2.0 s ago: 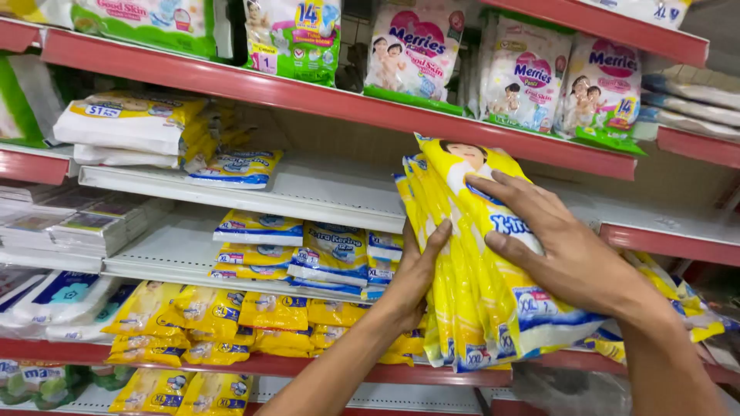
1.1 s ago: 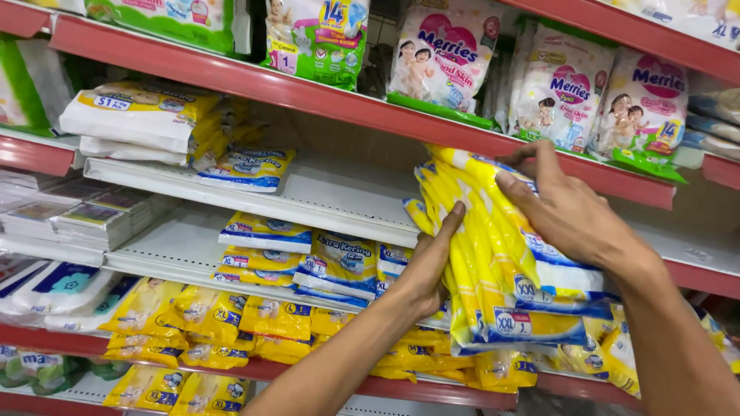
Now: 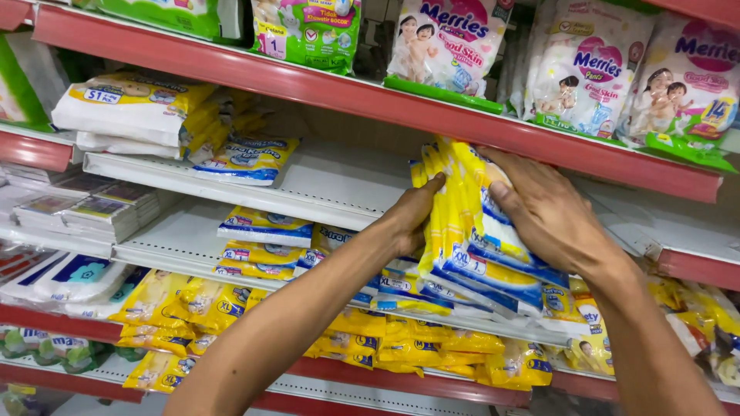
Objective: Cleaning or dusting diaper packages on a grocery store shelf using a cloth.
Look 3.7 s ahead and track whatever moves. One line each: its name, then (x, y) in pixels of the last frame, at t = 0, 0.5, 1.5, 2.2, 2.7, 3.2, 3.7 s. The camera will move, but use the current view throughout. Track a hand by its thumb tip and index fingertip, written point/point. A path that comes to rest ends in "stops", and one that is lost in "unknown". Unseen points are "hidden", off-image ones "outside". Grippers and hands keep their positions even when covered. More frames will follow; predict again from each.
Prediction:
stack of yellow and blue XXL diaper packs: (480, 225) (469, 211) (475, 193) (473, 182) (487, 190) (495, 194) (498, 194)
left hand: (443, 175)/(467, 184) (436, 172)/(447, 180) (436, 158)/(454, 163) (427, 116)/(439, 131) (446, 130)/(460, 150) (454, 133)/(465, 145) (451, 131)/(483, 155)
right hand: (494, 189)/(485, 148) (479, 188)/(479, 140) (471, 130)/(481, 134) (542, 151)/(517, 139) (568, 164)/(520, 160) (583, 171)/(525, 164) (594, 172)/(529, 157)

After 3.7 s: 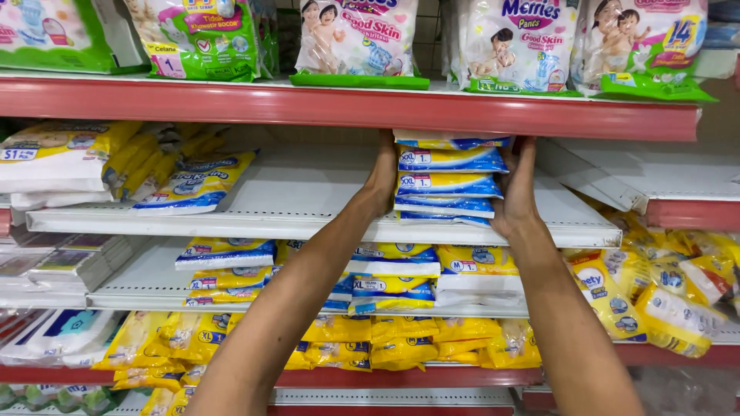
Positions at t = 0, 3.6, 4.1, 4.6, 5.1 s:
single yellow and blue diaper pack: (197, 183) hidden hidden outside outside
right hand: (535, 136)/(474, 131) outside outside outside outside

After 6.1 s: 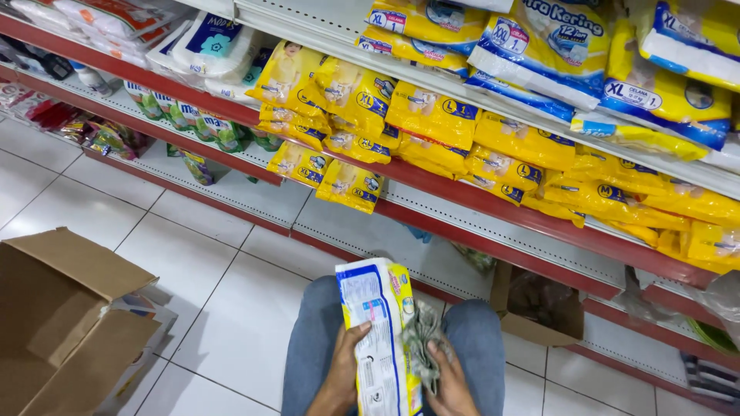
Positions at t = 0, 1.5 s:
green checked cloth: (425, 344) (374, 319)
right hand: (427, 343)/(430, 323) (351, 364)/(351, 311)

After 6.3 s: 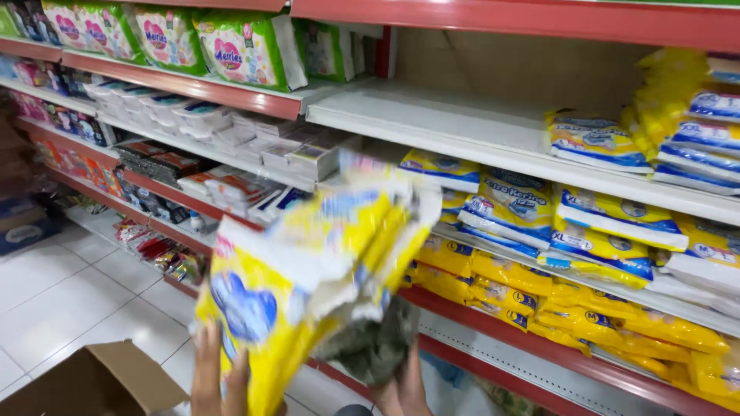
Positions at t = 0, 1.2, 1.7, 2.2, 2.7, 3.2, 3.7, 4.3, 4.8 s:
bunch of yellow and white MamyPoko diaper packs: (312, 272) outside outside outside (413, 403) outside (441, 408) (442, 392) (440, 409)
green checked cloth: hidden hidden hidden hidden outside (474, 386) (448, 411) outside outside
left hand: (270, 377)/(242, 343) outside outside outside/(380, 403) (394, 399)/(398, 386) outside (403, 414)/(428, 411) (404, 396)/(434, 399) outside

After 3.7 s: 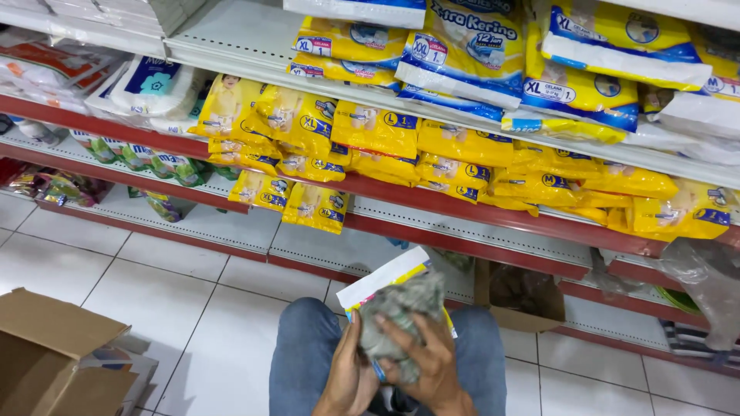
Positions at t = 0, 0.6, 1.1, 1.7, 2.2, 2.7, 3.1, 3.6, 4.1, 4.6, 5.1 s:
bunch of yellow and white MamyPoko diaper packs: (393, 303) (392, 291) (392, 307) (368, 284) (363, 277) (395, 326) (382, 300) (374, 313) (374, 298) (381, 319) (391, 302)
green checked cloth: (401, 318) (391, 345) (453, 303) (412, 295) (369, 351) (440, 304) (360, 358) (397, 292) (377, 362) (429, 304) (384, 347)
left hand: (353, 320)/(380, 308) (350, 307)/(384, 299) (375, 348)/(392, 325) (356, 318)/(388, 299) (335, 308)/(380, 300) (358, 329)/(381, 321) (350, 313)/(385, 305) (337, 319)/(373, 299) (329, 301)/(373, 291) (328, 291)/(374, 282) (358, 324)/(390, 314)
right hand: (377, 357)/(381, 318) (374, 378)/(374, 340) (441, 318)/(456, 281) (388, 331)/(409, 285) (361, 379)/(363, 332) (435, 320)/(444, 290) (363, 379)/(372, 340) (374, 333)/(384, 295) (373, 383)/(379, 346) (441, 326)/(450, 288) (368, 381)/(375, 341)

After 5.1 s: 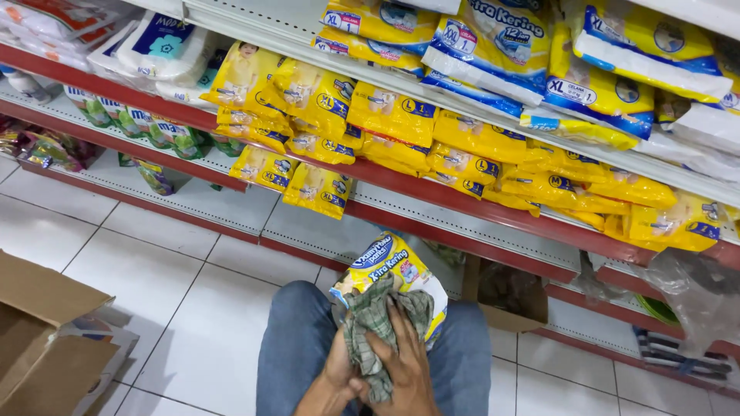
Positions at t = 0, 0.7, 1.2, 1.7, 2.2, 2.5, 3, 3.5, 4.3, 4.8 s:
bunch of yellow and white MamyPoko diaper packs: (391, 287) (383, 286) (392, 306) (386, 316) (378, 301) (373, 303) (389, 301) (391, 290) (378, 276) (401, 308)
green checked cloth: (384, 329) (379, 345) (461, 290) (413, 297) (401, 298) (410, 306) (442, 301) (460, 292) (395, 325) (461, 293)
left hand: (357, 305)/(389, 298) (341, 287)/(388, 281) (355, 307)/(379, 296) (361, 312)/(392, 313) (337, 296)/(380, 289) (330, 288)/(375, 278) (338, 270)/(381, 270) (366, 293)/(392, 291) (356, 301)/(390, 296) (367, 316)/(385, 301)
right hand: (366, 361)/(376, 323) (357, 381)/(371, 337) (437, 310)/(449, 287) (380, 343)/(396, 311) (387, 324)/(395, 289) (392, 335)/(398, 306) (430, 308)/(440, 278) (435, 318)/(459, 287) (379, 350)/(387, 315) (450, 301)/(457, 269)

